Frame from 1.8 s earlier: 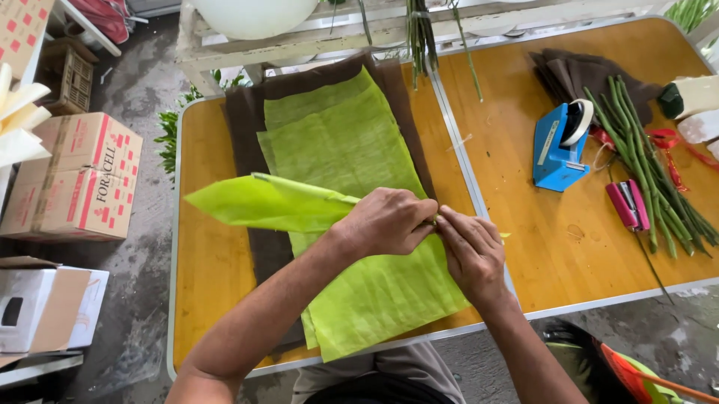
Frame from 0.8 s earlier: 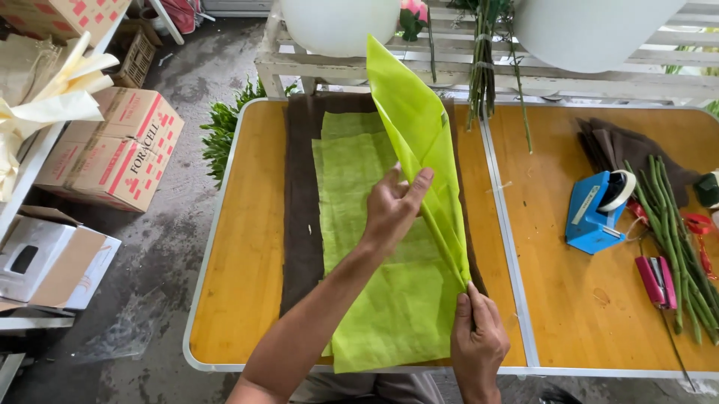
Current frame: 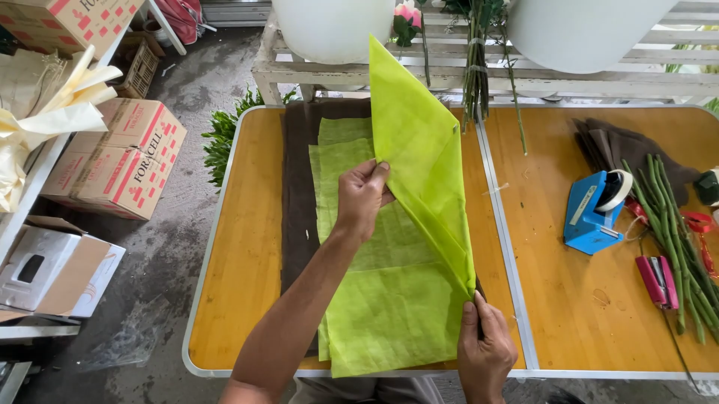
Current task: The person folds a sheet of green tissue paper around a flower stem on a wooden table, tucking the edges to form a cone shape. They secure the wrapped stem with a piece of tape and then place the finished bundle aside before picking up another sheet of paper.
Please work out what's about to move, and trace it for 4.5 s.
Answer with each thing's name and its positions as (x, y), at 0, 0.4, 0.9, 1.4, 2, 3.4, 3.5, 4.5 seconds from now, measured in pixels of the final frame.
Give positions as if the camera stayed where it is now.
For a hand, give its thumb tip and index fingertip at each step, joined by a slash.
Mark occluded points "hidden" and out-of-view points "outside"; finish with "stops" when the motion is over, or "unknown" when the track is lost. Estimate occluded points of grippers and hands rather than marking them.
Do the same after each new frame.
green paper cone with taped stem: (429, 185) (433, 202) (446, 212) (668, 105) (566, 64) (546, 196) (543, 189) (537, 215)
left hand: (388, 166)/(398, 168) (389, 133)/(388, 108) (440, 144)/(446, 130) (428, 205)/(427, 178) (458, 229)/(456, 206) (359, 300)/(358, 278) (355, 303)/(354, 280) (368, 385)/(359, 338)
right hand: (468, 309)/(476, 294) (470, 321)/(478, 304) (498, 328)/(504, 312) (544, 247)/(544, 240) (503, 202)/(511, 201) (549, 294)/(554, 289) (550, 278)/(557, 274) (485, 332)/(515, 304)

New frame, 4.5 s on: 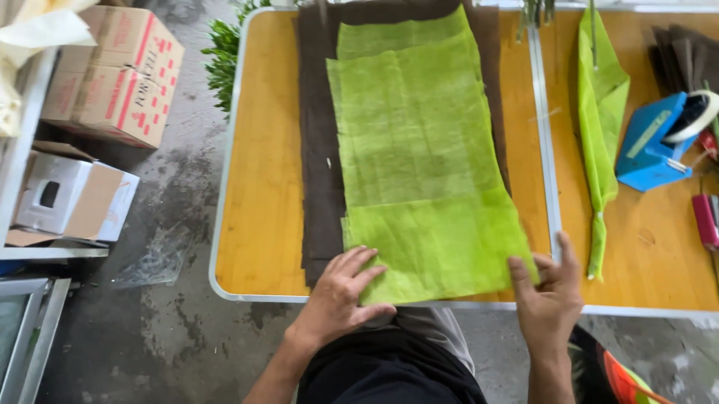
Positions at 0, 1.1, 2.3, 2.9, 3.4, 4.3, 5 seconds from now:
green paper cone with taped stem: (599, 140) (610, 118) (432, 166) (433, 164) (432, 176) (432, 168) (431, 168)
left hand: (394, 310)/(384, 266) (372, 253)/(376, 231) (364, 251)/(369, 235) (365, 251)/(369, 231) stops
right hand: (517, 265)/(554, 238) (590, 230)/(596, 215) (450, 282)/(450, 270) (446, 280)/(453, 258) (442, 289)/(451, 267) (461, 252)/(458, 248) (441, 266)/(458, 242)

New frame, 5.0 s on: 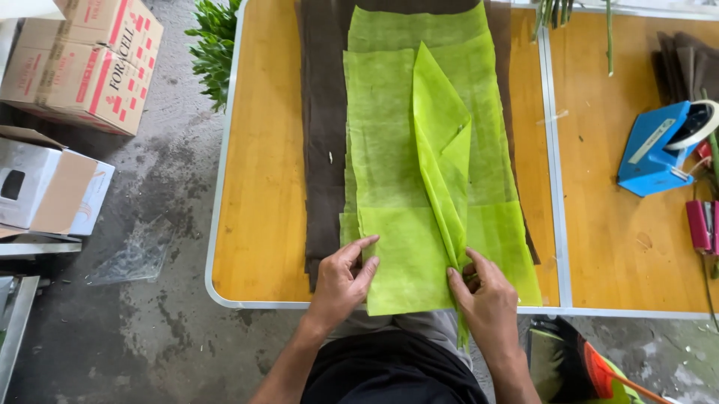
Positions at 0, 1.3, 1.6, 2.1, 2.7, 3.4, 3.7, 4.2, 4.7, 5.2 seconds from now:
green paper cone with taped stem: (443, 174) (457, 162) (668, 155) (601, 153) (609, 147) stops
flat green tissue paper sheet: (433, 174) (433, 174) (433, 174) (433, 174) (434, 155) (436, 130) (440, 190) (435, 174) stops
left hand: (378, 260)/(377, 235) (377, 260)/(375, 236) (378, 260)/(375, 234) (375, 244)/(362, 208) (365, 83)/(372, 61) (397, 212)/(390, 140) (372, 263)/(376, 255) (338, 209)/(336, 198) (491, 243)/(489, 223) (488, 205)/(490, 196)
right hand: (451, 275)/(467, 250) (489, 268)/(494, 269) (615, 260)/(629, 259) (600, 215)/(614, 208) (482, 215)/(481, 181) (510, 236)/(511, 229) (515, 289)/(515, 278) (506, 227)/(490, 201) (501, 261)/(498, 214) (495, 219)/(491, 192)

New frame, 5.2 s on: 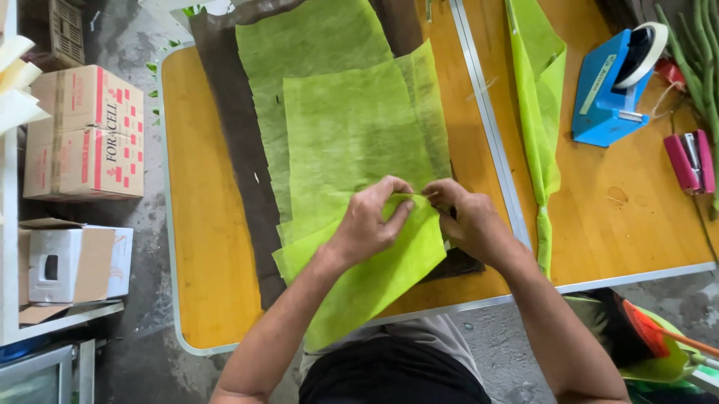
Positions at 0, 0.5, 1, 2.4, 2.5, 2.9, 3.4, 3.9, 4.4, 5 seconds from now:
flat green tissue paper sheet: (362, 185) (363, 185) (367, 191) (374, 177) (361, 158) (348, 154) (323, 161) (354, 230) (355, 224) (353, 190)
left hand: (415, 208)/(414, 198) (420, 240)/(421, 237) (410, 261)/(414, 253) (274, 87)/(254, 46) (266, 68)/(245, 29) (296, 130)/(282, 98) (276, 266)/(266, 256) (291, 322)/(305, 322) (296, 331)/(311, 328) (303, 308)/(288, 295)
right hand: (437, 216)/(423, 191) (434, 236)/(425, 232) (455, 245)/(447, 251) (437, 109)/(429, 101) (425, 92)/(417, 85) (404, 164)/(402, 146) (439, 272)/(435, 259) (454, 379)/(425, 369) (452, 332)/(435, 326) (441, 272)/(450, 260)

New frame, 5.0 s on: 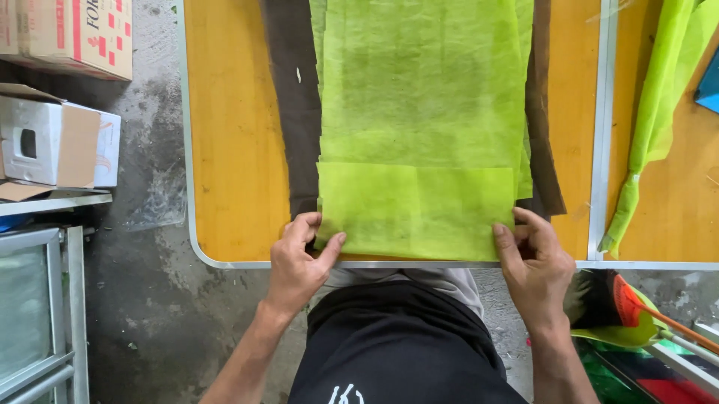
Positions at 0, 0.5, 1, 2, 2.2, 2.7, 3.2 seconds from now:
flat green tissue paper sheet: (421, 112) (422, 119) (425, 122) (422, 109) (420, 101) (414, 105) (389, 126)
left hand: (341, 238)/(325, 221) (337, 240)/(320, 217) (335, 240)/(319, 210) (402, 232)/(397, 183) (341, 219)/(326, 177) (345, 284)/(337, 238) (310, 306)/(315, 259)
right hand: (503, 226)/(517, 214) (496, 242)/(512, 232) (496, 247)/(506, 243) (405, 265)/(426, 208) (450, 272)/(455, 224) (458, 279)/(455, 264) (346, 307)/(343, 298)

